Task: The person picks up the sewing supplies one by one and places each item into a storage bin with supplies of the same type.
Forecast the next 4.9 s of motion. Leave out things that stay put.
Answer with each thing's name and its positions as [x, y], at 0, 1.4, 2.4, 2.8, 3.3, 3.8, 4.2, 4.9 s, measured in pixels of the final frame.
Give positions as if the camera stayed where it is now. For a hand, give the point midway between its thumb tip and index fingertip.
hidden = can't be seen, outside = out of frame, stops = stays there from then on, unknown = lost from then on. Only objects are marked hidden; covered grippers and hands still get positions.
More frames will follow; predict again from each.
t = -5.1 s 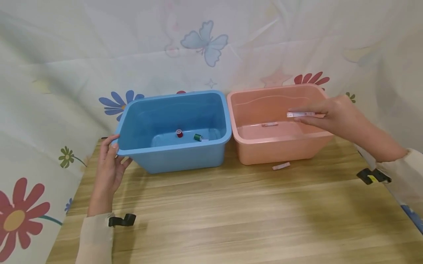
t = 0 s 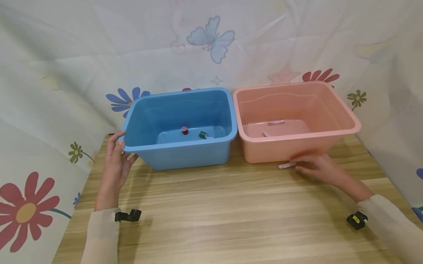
white and pink marking pen: [287, 165] [292, 165] [291, 161] [288, 156] [288, 149] [289, 144] [291, 139] [292, 117]
right hand: [288, 166] [281, 166] [281, 161] [279, 157] [279, 150] [280, 145] [282, 142] [281, 120]

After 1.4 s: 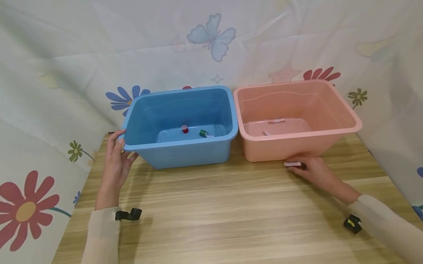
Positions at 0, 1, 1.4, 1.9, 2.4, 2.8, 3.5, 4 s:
white and pink marking pen: [293, 164] [292, 160] [289, 155] [289, 148] [290, 143] [293, 138] [293, 116] [295, 97]
right hand: [282, 165] [281, 160] [280, 156] [280, 149] [281, 144] [283, 141] [282, 119] [284, 102]

